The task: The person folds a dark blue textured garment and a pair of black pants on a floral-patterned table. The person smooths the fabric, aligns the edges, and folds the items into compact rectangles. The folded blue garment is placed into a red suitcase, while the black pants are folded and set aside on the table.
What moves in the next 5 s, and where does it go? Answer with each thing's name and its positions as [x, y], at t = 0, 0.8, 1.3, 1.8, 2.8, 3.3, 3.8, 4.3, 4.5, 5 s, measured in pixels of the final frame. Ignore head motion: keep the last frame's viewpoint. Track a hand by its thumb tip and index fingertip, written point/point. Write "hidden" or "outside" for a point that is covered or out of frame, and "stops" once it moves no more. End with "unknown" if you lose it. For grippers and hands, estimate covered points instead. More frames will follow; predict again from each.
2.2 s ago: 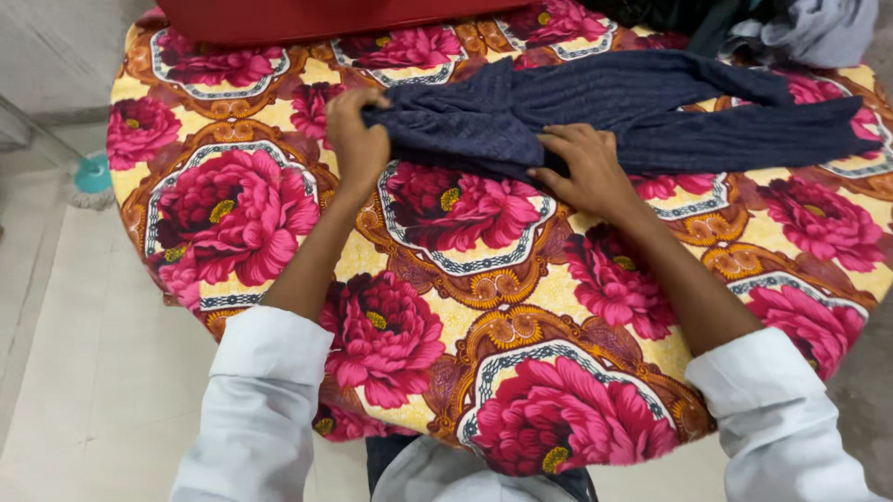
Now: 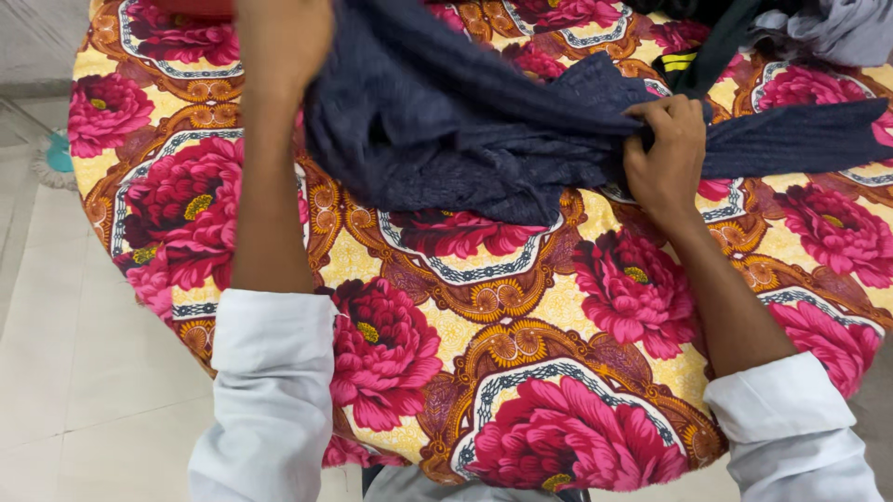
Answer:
dark blue textured zip-neck shirt: [495, 125] [505, 142] [497, 142] [527, 137] [513, 145] [511, 146] [514, 119] [500, 111] [503, 114] [519, 113]
right hand: [635, 133]/[633, 119] [596, 141]/[612, 109] [607, 144]/[617, 116] [773, 102]/[777, 83] [614, 182]/[610, 154] [635, 158]/[638, 144] [653, 43]/[650, 30] [569, 66]/[571, 18] [558, 103]/[564, 92] [561, 153]/[568, 125]

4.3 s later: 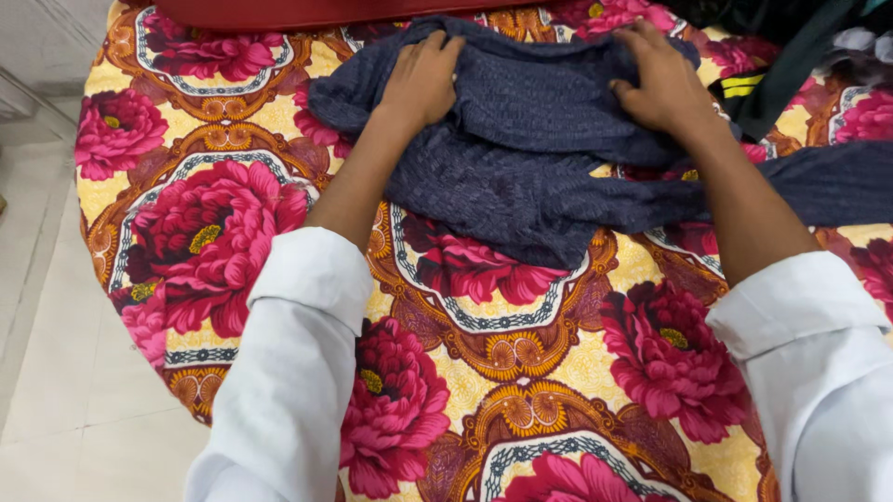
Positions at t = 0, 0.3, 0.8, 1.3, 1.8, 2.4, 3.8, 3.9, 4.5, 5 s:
dark blue textured zip-neck shirt: [530, 132] [533, 143] [552, 152] [538, 183] [480, 198] [510, 144] [504, 129] [507, 126] [518, 115] [490, 119]
left hand: [453, 75]/[458, 42] [494, 118]/[490, 93] [500, 157]/[503, 138] [390, 101]/[400, 101] [406, 161]/[414, 163] [478, 229]/[483, 217] [470, 199]/[476, 145] [471, 209]/[474, 149] [478, 146]/[481, 141] [422, 69]/[428, 79]
right hand: [612, 86]/[618, 32] [597, 134]/[605, 121] [599, 199]/[609, 167] [602, 301]/[588, 237] [506, 286]/[502, 265] [657, 141]/[637, 110] [667, 210]/[669, 163] [677, 227]/[674, 175] [673, 147]/[687, 101] [654, 144]/[681, 85]

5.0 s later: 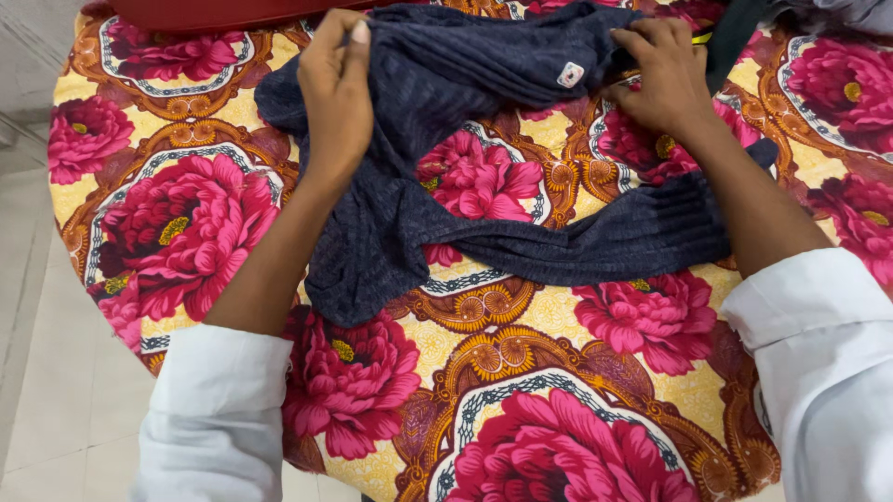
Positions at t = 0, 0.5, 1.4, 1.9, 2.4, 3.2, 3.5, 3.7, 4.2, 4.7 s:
dark blue textured zip-neck shirt: [440, 84] [430, 87] [421, 88] [502, 132] [493, 151] [492, 163] [488, 160] [493, 117] [521, 189] [486, 211]
left hand: [361, 34]/[369, 44] [341, 72]/[345, 84] [366, 70]/[366, 73] [504, 220]/[523, 201] [512, 272]/[527, 248] [345, 212]/[343, 200] [440, 249]/[447, 238] [424, 179]/[426, 174] [451, 336]/[459, 298] [352, 351]/[340, 299]
right hand: [605, 98]/[620, 37] [600, 66]/[600, 50] [640, 13]/[636, 11] [779, 144]/[762, 128] [660, 238]/[662, 224] [750, 172]/[734, 157] [777, 176]/[760, 172] [838, 166]/[824, 155] [823, 272]/[792, 236] [484, 355]/[468, 319]

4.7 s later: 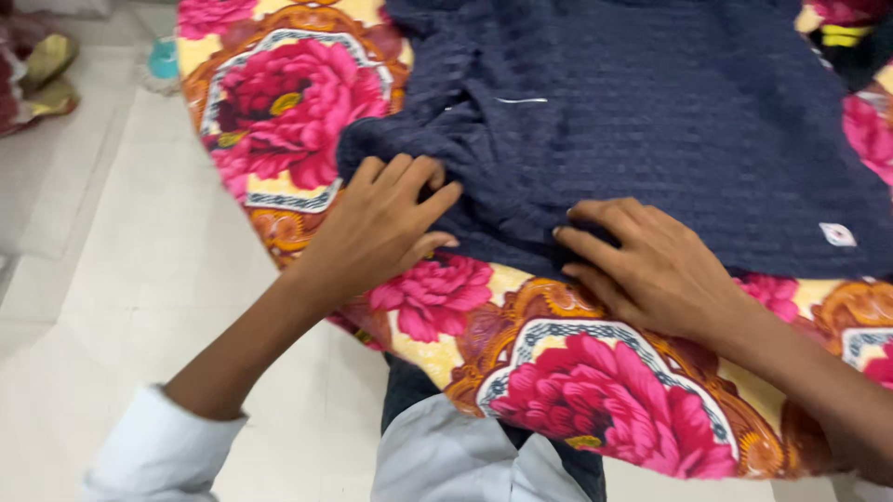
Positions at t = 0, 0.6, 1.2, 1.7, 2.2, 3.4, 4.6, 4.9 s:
dark blue textured zip-neck shirt: [621, 125] [590, 136] [593, 136] [606, 134] [582, 143] [545, 137] [576, 155] [585, 165]
left hand: [449, 244]/[451, 191] [271, 136]/[300, 131] [418, 228]/[422, 194] [441, 124]/[424, 79] [310, 59]/[302, 53] [328, 313]/[332, 305] outside outside
right hand: [576, 272]/[567, 235] [570, 213]/[553, 198] [525, 263]/[501, 239] [495, 161]/[485, 142] [405, 90]/[384, 7] [413, 301]/[360, 262] [525, 12]/outside outside

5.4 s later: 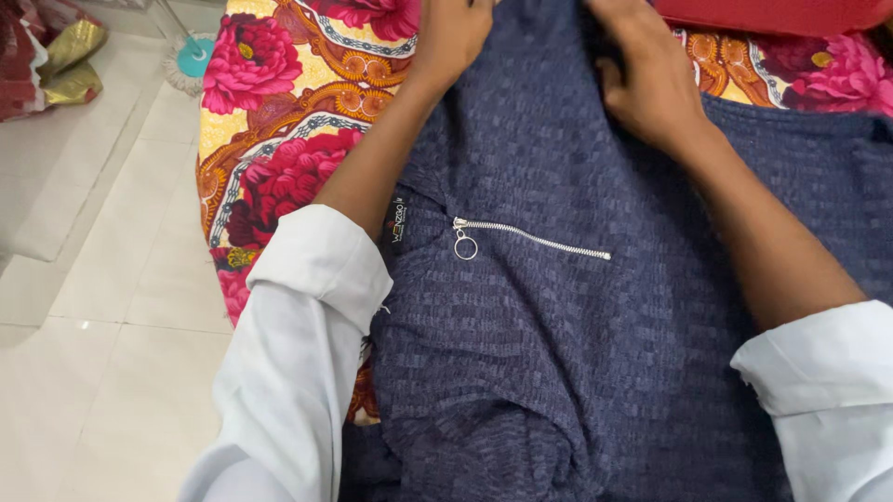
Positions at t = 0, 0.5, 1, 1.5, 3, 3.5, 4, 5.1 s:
dark blue textured zip-neck shirt: [649, 293] [644, 299] [593, 275] [603, 264] [668, 232] [639, 235] [673, 263] [668, 355]
right hand: [609, 66]/[600, 5] [637, 76]/[638, 35] [871, 156]/[887, 128] outside outside outside outside [744, 500]/[725, 455]

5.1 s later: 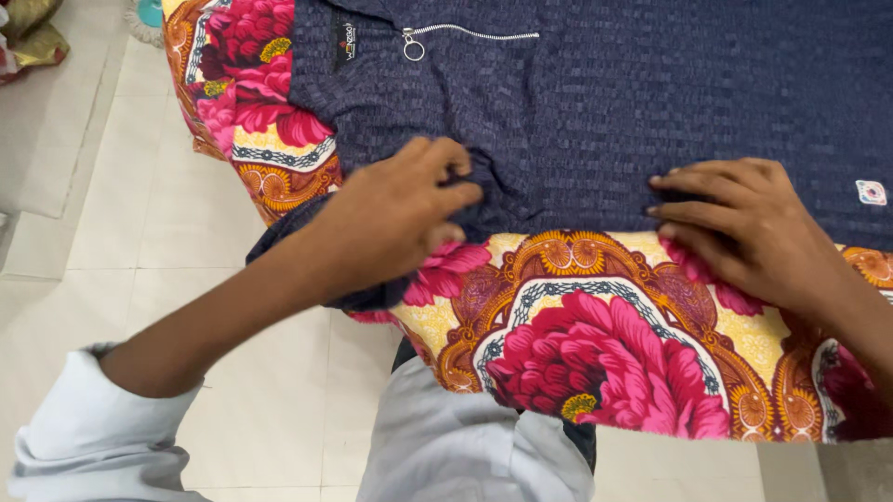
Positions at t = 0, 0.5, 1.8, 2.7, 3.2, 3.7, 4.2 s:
dark blue textured zip-neck shirt: [600, 91] [609, 102] [649, 79] [588, 34] [597, 28] stops
left hand: [459, 237]/[475, 193] [405, 196]/[431, 172] [554, 161]/[549, 157] outside [507, 29]/[520, 8] [504, 17]/[513, 6] [540, 25]/[546, 8]
right hand: [680, 238]/[665, 208] [696, 239]/[688, 218] outside outside outside outside outside

